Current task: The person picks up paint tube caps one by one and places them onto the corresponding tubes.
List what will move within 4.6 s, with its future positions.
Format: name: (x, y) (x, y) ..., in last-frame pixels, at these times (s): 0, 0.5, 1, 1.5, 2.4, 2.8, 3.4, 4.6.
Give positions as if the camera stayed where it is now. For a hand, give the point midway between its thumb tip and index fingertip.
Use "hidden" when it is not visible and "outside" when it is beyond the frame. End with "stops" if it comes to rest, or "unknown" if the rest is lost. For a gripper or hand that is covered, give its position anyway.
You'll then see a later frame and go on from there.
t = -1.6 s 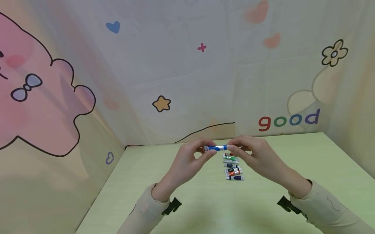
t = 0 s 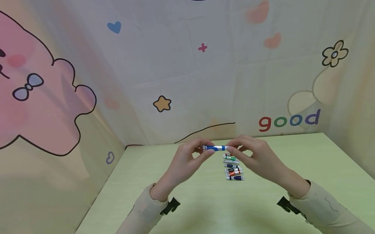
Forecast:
blue paint tube with white cap: (216, 148) (216, 149) (217, 149) (217, 149) (220, 149) (222, 146) (223, 144) (231, 147)
left hand: (214, 147) (215, 147) (215, 148) (215, 148) (218, 148) (219, 147) (217, 144) (223, 146)
right hand: (227, 148) (228, 149) (227, 149) (227, 150) (228, 149) (230, 147) (233, 146) (238, 146)

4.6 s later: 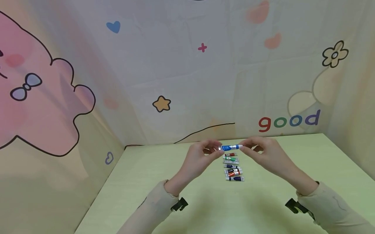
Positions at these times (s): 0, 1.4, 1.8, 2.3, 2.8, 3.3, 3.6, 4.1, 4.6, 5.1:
blue paint tube with white cap: (230, 148) (230, 155) (231, 156) (231, 158) (231, 160) (231, 162) (231, 163) (231, 165) (232, 167) (233, 169)
left hand: (222, 147) (223, 153) (223, 154) (224, 156) (223, 158) (224, 160) (224, 161) (224, 162) (225, 165) (226, 168)
right hand: (238, 146) (238, 153) (238, 154) (238, 156) (238, 159) (238, 160) (238, 161) (237, 162) (238, 165) (239, 166)

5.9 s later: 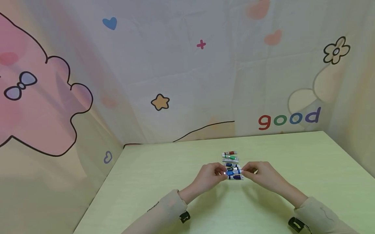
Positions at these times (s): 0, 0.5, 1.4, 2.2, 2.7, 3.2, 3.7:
blue paint tube with white cap: (233, 172) (234, 175) (234, 178) (236, 182) (236, 184) (237, 186) hidden
left hand: (227, 170) (227, 172) (228, 174) (227, 179) (228, 182) (228, 182) unknown
right hand: (239, 169) (240, 172) (241, 175) (242, 179) (243, 181) (243, 182) unknown

